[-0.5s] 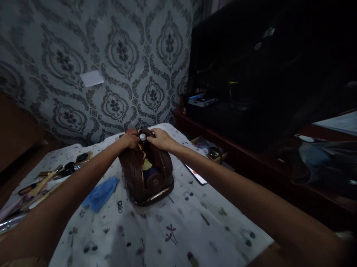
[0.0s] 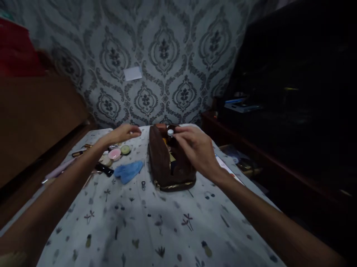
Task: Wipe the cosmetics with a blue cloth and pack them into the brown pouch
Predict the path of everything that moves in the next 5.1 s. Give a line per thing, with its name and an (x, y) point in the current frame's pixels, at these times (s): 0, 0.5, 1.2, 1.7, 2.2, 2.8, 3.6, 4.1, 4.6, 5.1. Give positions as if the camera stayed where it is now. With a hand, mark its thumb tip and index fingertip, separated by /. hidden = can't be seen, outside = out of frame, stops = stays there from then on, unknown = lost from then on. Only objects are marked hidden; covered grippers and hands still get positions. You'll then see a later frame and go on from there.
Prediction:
blue cloth: (128, 171) (129, 175) (126, 174) (123, 177) (125, 176) (123, 176) (118, 176) (118, 176) (121, 175) (94, 172)
cream tube with white cap: (86, 163) (86, 163) (86, 163) (86, 163) (91, 162) (97, 169) (121, 176) (123, 172) (127, 167) (126, 169)
shiny silver tube: (81, 172) (81, 172) (71, 173) (96, 174) (75, 170) stops
left hand: (142, 135)/(142, 135) (125, 177)/(129, 169) (100, 168)/(102, 168) (87, 166)/(88, 163) (91, 164)/(88, 161) (112, 166)/(109, 159) unknown
right hand: (177, 136)/(171, 139) (127, 180)/(125, 169) (131, 178)/(130, 182) (126, 178)/(127, 176) (127, 180)/(125, 177) (125, 182)/(125, 168) (122, 182)/(124, 163) (126, 176)/(127, 163) (129, 171)/(132, 161) (129, 172)/(131, 162)

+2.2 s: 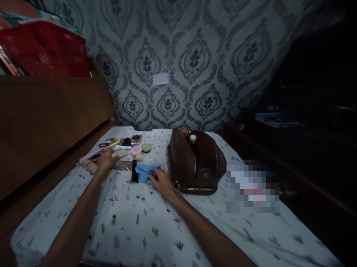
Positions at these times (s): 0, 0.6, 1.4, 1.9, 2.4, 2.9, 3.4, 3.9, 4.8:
blue cloth: (146, 171) (146, 171) (143, 170) (143, 170) (145, 170) (121, 162) (126, 156) (127, 165) (140, 166)
cream tube with white cap: (120, 154) (135, 158) (153, 169) (155, 168) (157, 164) (157, 165) (156, 164) (154, 166) (153, 166)
left hand: (117, 156)/(114, 152) (140, 160)/(137, 153) unknown
right hand: (149, 176)/(147, 172) (148, 176)/(148, 164) (147, 175)/(149, 160) (150, 172)/(151, 160) (153, 167)/(156, 159) (153, 168)/(155, 159) (152, 168)/(154, 158) (154, 170)/(154, 163) (152, 170)/(153, 163)

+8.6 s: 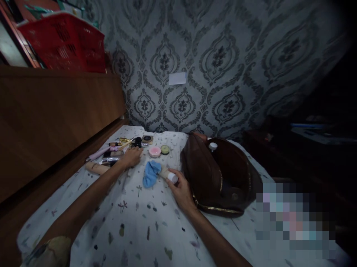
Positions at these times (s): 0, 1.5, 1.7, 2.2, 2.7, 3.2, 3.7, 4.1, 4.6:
black bottle with silver cap: (138, 142) (138, 142) (139, 145) (142, 150) (144, 155) (149, 170) (167, 199) (182, 231) (199, 226)
slim black tube: hidden (145, 156) (147, 155) (164, 159) stops
left hand: (142, 158)/(144, 152) (139, 156)/(144, 154) (145, 157)/(150, 155) (155, 148)/(155, 144) (142, 152)/(139, 151) (145, 161)/(141, 160) (146, 196)/(151, 181) (155, 199)/(157, 193) (156, 196)/(155, 199)
right hand: (168, 179)/(167, 170) (167, 178)/(167, 170) (167, 179)/(167, 170) (168, 179)/(167, 170) (169, 177)/(168, 168) (169, 178)/(168, 168) (170, 179)/(169, 168) (170, 180)/(167, 169) (157, 200)/(154, 193)

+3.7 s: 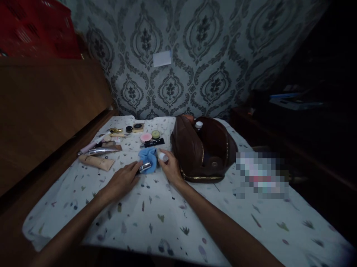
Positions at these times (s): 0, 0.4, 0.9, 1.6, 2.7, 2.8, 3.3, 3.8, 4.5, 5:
blue cloth: (148, 159) (148, 159) (148, 159) (143, 158) (147, 181) (147, 177) (152, 172) (149, 175) (153, 167) (148, 174)
cream tube with white cap: (162, 156) (162, 157) (153, 154) stops
black bottle with silver cap: (143, 168) (150, 185) (162, 179) (163, 173) (146, 169) (145, 169) (149, 163) (149, 162) (152, 156) (155, 159)
left hand: (139, 176)/(143, 163) (147, 178)/(149, 173) (147, 174)/(147, 178) (141, 158)/(141, 160) (145, 163)/(146, 172) (147, 165)/(145, 169) (157, 179)/(157, 161) (156, 177)/(151, 173) (158, 183)/(157, 160) (156, 181)/(151, 174)
right hand: (160, 159)/(158, 151) (161, 161)/(157, 151) (147, 177)/(144, 172) (160, 166)/(159, 166) (153, 172)/(154, 160) (153, 170)/(155, 160) (155, 169)/(157, 160) (156, 168)/(156, 163) (161, 164)/(157, 160) (158, 166)/(160, 161)

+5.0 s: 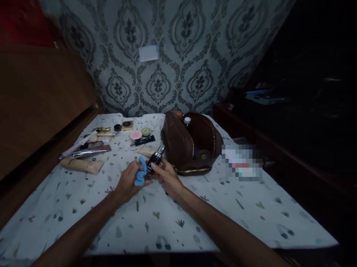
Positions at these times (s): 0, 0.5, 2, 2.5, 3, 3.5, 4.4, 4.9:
blue cloth: (141, 172) (137, 166) (133, 178) (134, 178) (132, 179) (130, 178) stops
black bottle with silver cap: (155, 159) (154, 162) (144, 168) (142, 167) stops
left hand: (150, 179)/(144, 172) (138, 163)/(136, 162) (141, 165)/(144, 162) (139, 162)/(141, 160) (139, 163)/(140, 160) (137, 162)/(139, 159) stops
right hand: (151, 164)/(153, 158) (152, 161)/(149, 158) (142, 175)/(144, 177) (142, 174)/(141, 168) (142, 177)/(142, 170) (142, 177)/(145, 168) (142, 177)/(144, 167) (144, 168)/(143, 173)

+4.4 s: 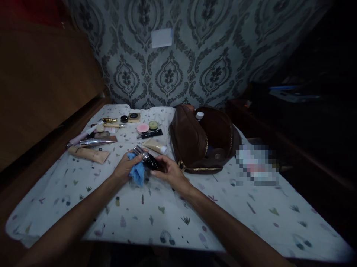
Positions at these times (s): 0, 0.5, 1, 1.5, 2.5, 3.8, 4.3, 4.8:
blue cloth: (137, 171) (137, 170) (135, 169) (136, 169) (136, 168) (140, 171) (141, 170) (144, 155)
left hand: (144, 155)/(145, 151) (144, 155)/(146, 152) (142, 153)/(144, 150) (143, 153)/(146, 149) (143, 153)/(144, 149) (146, 155)/(148, 147) (147, 157)/(149, 148) (150, 145)/(151, 144)
right hand: (150, 171)/(152, 161) (153, 162)/(150, 167) (153, 166)/(153, 162) (154, 165)/(157, 157) (159, 157)/(154, 165) (159, 155)/(154, 166) (159, 161)/(157, 165) (160, 162)/(154, 168)

